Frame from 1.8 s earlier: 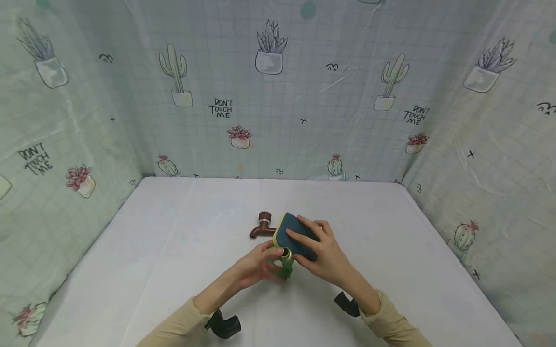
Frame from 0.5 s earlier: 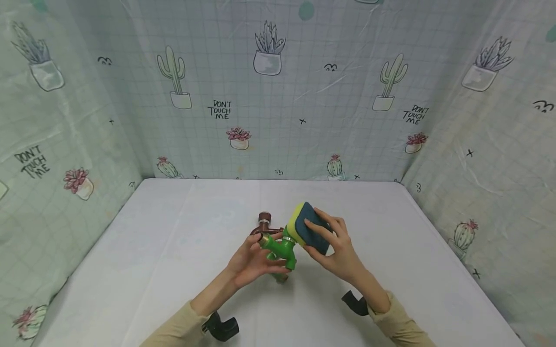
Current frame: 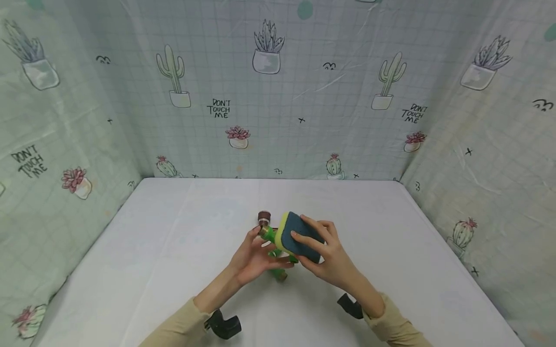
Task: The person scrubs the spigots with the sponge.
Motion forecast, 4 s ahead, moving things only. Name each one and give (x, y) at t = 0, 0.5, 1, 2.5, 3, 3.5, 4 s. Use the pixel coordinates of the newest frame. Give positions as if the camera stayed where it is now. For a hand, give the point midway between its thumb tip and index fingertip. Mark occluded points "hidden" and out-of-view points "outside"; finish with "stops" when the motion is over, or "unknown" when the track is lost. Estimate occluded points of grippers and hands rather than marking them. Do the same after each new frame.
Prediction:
blue and yellow sponge: (299, 237) (310, 228) (306, 225) (307, 215) (301, 219) (306, 220) (329, 226)
green spigot: (277, 242) (281, 246) (281, 251) (282, 249) (284, 251) (282, 254) (254, 234)
left hand: (269, 230) (272, 235) (281, 251) (283, 247) (284, 252) (281, 254) (255, 238)
right hand: (292, 247) (303, 236) (302, 234) (301, 224) (294, 230) (298, 230) (321, 232)

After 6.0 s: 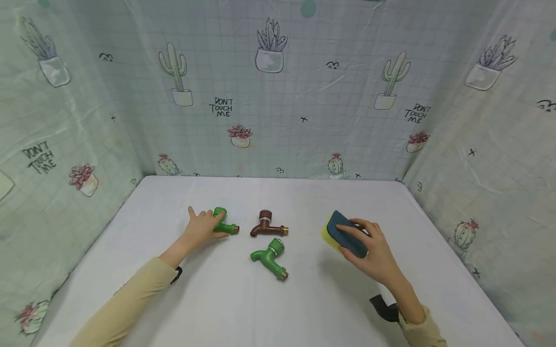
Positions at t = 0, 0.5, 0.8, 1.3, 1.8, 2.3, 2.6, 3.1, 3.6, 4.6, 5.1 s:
blue and yellow sponge: (345, 236) (346, 237) (347, 239) (346, 240) (348, 240) (348, 240) (347, 241) (346, 242) (344, 241) (308, 235) (304, 233)
green spigot: (269, 259) (269, 259) (269, 259) (269, 259) (275, 262) (274, 262) (272, 261) (272, 262) (272, 235) (281, 241) (287, 254)
left hand: (222, 226) (224, 223) (234, 223) (269, 250) (281, 263) (282, 263) (279, 264) (281, 265) (278, 236) (272, 228) (280, 241)

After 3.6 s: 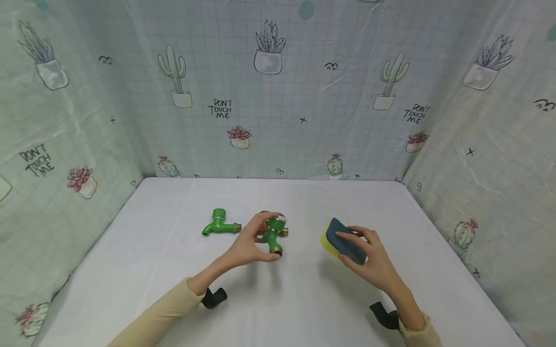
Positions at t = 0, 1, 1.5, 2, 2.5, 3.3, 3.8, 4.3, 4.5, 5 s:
blue and yellow sponge: (344, 242) (308, 236) (303, 234) (311, 240) (313, 241) (296, 248) (300, 251) (306, 252) (303, 255) (296, 260)
green spigot: (272, 236) (281, 242) (287, 256) (282, 242) (282, 242) (273, 251) (273, 257) (281, 255) (279, 259) (275, 263)
right hand: (337, 247) (302, 246) (295, 243) (305, 248) (307, 253) (290, 262) (294, 265) (299, 269) (295, 272) (292, 262)

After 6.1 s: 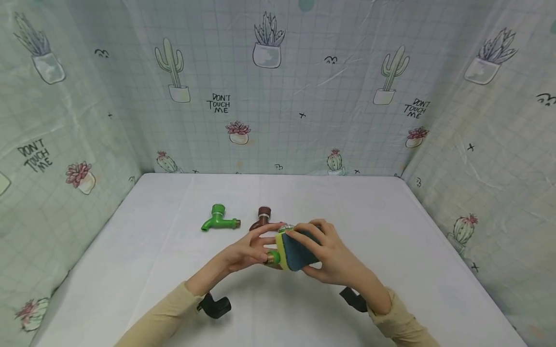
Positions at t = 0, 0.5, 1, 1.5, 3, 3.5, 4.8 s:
blue and yellow sponge: (298, 251) (300, 251) (302, 249) (314, 243) (301, 239) (312, 240) (310, 243)
green spigot: (275, 256) (278, 269) (287, 273) (284, 259) (283, 260) (282, 252) (288, 236)
left hand: (275, 239) (281, 236) (281, 244) (281, 249) (280, 242) (277, 243) (269, 225)
right hand: (292, 253) (294, 257) (296, 253) (305, 247) (293, 240) (303, 241) (303, 245)

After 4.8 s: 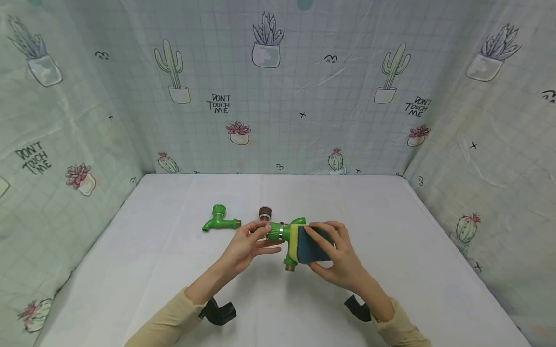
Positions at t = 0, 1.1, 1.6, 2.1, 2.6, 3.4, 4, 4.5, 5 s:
blue and yellow sponge: (311, 244) (309, 244) (307, 235) (306, 231) (315, 239) (321, 236) (311, 236) (324, 231) (327, 228)
green spigot: (288, 237) (291, 266) (295, 264) (296, 260) (288, 249) (282, 235) (281, 235) (280, 230) (285, 233)
left hand: (270, 226) (280, 263) (284, 266) (286, 260) (283, 252) (279, 245) (280, 242) stops
right hand: (304, 246) (301, 246) (300, 238) (300, 235) (308, 242) (314, 239) (304, 239) (316, 234) (324, 231)

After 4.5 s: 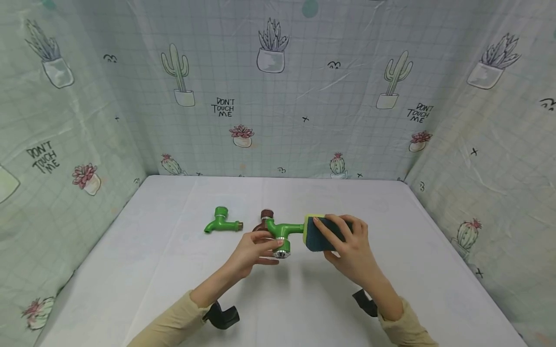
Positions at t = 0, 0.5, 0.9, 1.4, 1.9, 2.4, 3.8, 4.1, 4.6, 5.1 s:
blue and yellow sponge: (326, 233) (329, 231) (325, 230) (312, 234) (310, 234) (314, 239) (313, 241) (308, 237) (311, 239) (317, 242)
green spigot: (282, 232) (287, 236) (292, 242) (296, 254) (297, 261) (292, 251) (286, 250) (286, 255) (286, 253) (287, 248)
left hand: (280, 241) (279, 242) (283, 242) (292, 251) (293, 250) (288, 249) (283, 255) stops
right hand: (318, 237) (326, 233) (322, 232) (311, 236) (302, 239) (306, 245) (301, 247) (298, 244) (301, 245) (308, 249)

